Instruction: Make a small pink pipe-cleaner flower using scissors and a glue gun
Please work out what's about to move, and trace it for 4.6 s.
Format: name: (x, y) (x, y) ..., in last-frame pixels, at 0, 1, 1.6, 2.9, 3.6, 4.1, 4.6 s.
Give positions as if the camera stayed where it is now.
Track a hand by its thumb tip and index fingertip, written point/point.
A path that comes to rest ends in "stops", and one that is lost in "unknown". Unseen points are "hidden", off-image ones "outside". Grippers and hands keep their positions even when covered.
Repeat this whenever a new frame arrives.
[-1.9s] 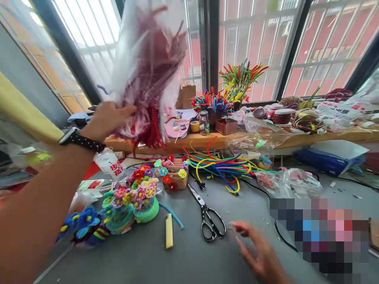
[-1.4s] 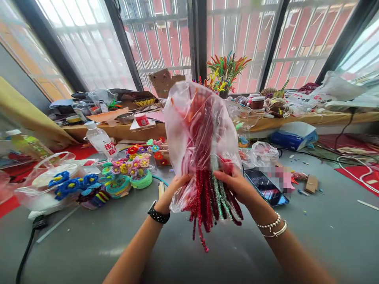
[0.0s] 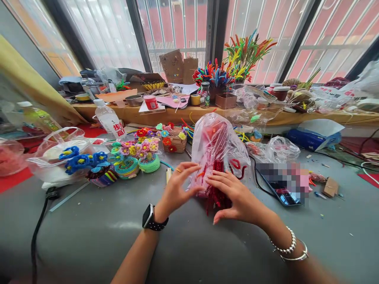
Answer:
left hand: (187, 185)/(189, 172) (164, 168)/(165, 170) (185, 177)/(192, 171) (197, 182)/(194, 183) (183, 191)/(178, 204) unknown
right hand: (201, 219)/(194, 184) (201, 175)/(192, 172) (199, 168)/(197, 169) (210, 174)/(206, 180) (204, 178)/(200, 179) stops

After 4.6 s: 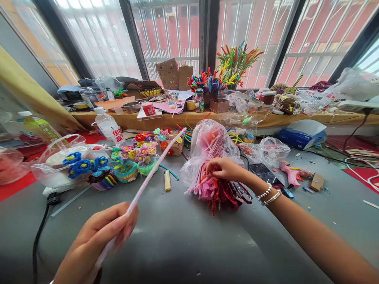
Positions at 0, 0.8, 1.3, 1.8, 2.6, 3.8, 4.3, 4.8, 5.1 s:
clear plastic bag of pipe cleaners: (212, 163) (212, 163) (214, 159) (204, 150) (210, 143) (232, 112) (217, 126) stops
pale pink pipe cleaner: hidden (228, 178) (238, 193) (202, 172) (200, 170) (228, 177) (222, 174) (230, 164) (225, 176)
right hand: (198, 177)/(196, 178) (239, 163)/(230, 171) (221, 166)/(220, 177) (211, 151)/(208, 165) (199, 156)/(197, 163) (227, 161)/(224, 168) (224, 161)/(218, 165) (223, 161)/(217, 161) (220, 164)/(215, 162)

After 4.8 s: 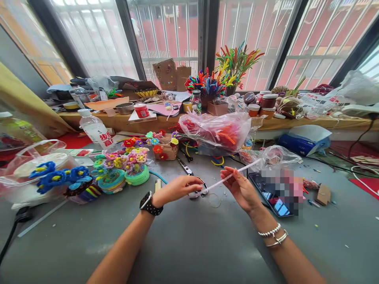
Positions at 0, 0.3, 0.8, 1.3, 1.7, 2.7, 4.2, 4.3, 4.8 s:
pale pink pipe cleaner: (230, 176) (223, 190) (206, 185) (205, 185) (200, 185) (202, 201) (211, 183) stops
left hand: (190, 189)/(195, 187) (190, 192)/(193, 196) (184, 184)/(181, 172) (183, 182)/(184, 181) (180, 180)/(181, 179) (198, 195)/(198, 209) (196, 192)/(200, 200) (194, 188)/(198, 200) (190, 197)/(197, 199)
right hand: (222, 172)/(215, 171) (218, 175)/(213, 172) (204, 186)/(203, 189) (202, 187)/(199, 189) (195, 193)/(194, 202) (194, 188)/(192, 190) (206, 180)/(204, 179) (208, 178)/(205, 179) (213, 177)/(210, 177)

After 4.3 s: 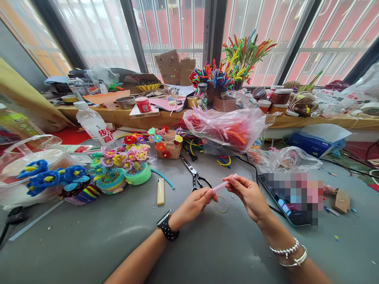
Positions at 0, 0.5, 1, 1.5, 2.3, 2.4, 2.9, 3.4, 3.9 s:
black-handled scissors: (195, 176) (195, 176) (195, 176) (195, 176) (195, 176) (195, 176) (194, 179) (223, 186) (221, 193)
pale pink pipe cleaner: (221, 186) (224, 187) (227, 187) (226, 190) (191, 175) (185, 171) (171, 166) (190, 171) (183, 170)
left hand: (202, 192)/(206, 204) (198, 201)/(206, 203) (199, 204)/(205, 207) (200, 209)/(204, 211) (183, 177)/(186, 177) (180, 174)/(179, 174) (163, 167)/(166, 166) (177, 177)/(184, 171) (173, 174)/(171, 175)
right hand: (218, 182)/(214, 181) (224, 180)/(220, 180) (230, 178)/(226, 178) (231, 179)/(227, 177) (198, 192)/(195, 192) (191, 190)/(190, 189) (186, 194)/(183, 189) (206, 196)/(204, 198) (228, 210)/(207, 218)

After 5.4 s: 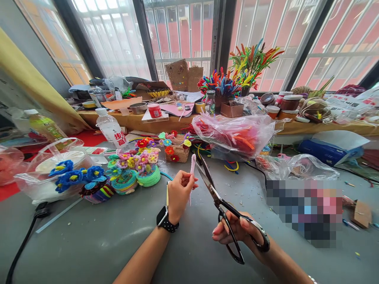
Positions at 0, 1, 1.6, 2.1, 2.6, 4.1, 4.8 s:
black-handled scissors: (219, 203) (233, 182) (243, 183) (250, 188) (255, 187) (246, 194) (260, 186)
pale pink pipe cleaner: (192, 175) (217, 177) (219, 173) (220, 178) (223, 177) (222, 192) (228, 177)
left hand: (182, 178)/(180, 181) (195, 191)/(202, 190) (196, 189)/(203, 193) (197, 199)/(196, 202) (194, 194)/(195, 203) (197, 211)/(194, 217) (190, 190)/(188, 196)
right hand: (228, 222)/(209, 233) (236, 199)/(220, 202) (256, 213)/(235, 215) (267, 231)/(243, 224) (282, 233)/(250, 226) (285, 245)/(238, 231) (244, 208)/(254, 223)

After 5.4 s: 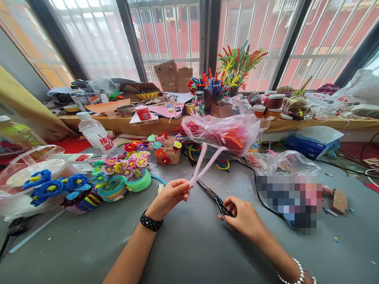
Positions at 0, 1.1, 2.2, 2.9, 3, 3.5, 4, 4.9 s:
pale pink pipe cleaner: (208, 166) (214, 174) (233, 196) (223, 200) (209, 190) (198, 189) (215, 176) (223, 182)
short pale pink pipe cleaner piece: (199, 164) (209, 168) (227, 192) (227, 209) (225, 212) (212, 179) (207, 179) (207, 179)
left hand: (178, 187)/(177, 192) (185, 192)/(181, 197) (193, 204)/(192, 210) (188, 201)/(180, 214) (179, 192)/(172, 203) (163, 174)/(160, 191) (181, 182)/(183, 189) (191, 195)/(190, 190)
right hand: (208, 218)/(211, 211) (210, 221)/(207, 213) (216, 198)/(211, 203) (214, 205)/(204, 216) (211, 205)/(204, 218) (205, 186)/(205, 180) (205, 192)/(204, 187) (213, 183)/(211, 180)

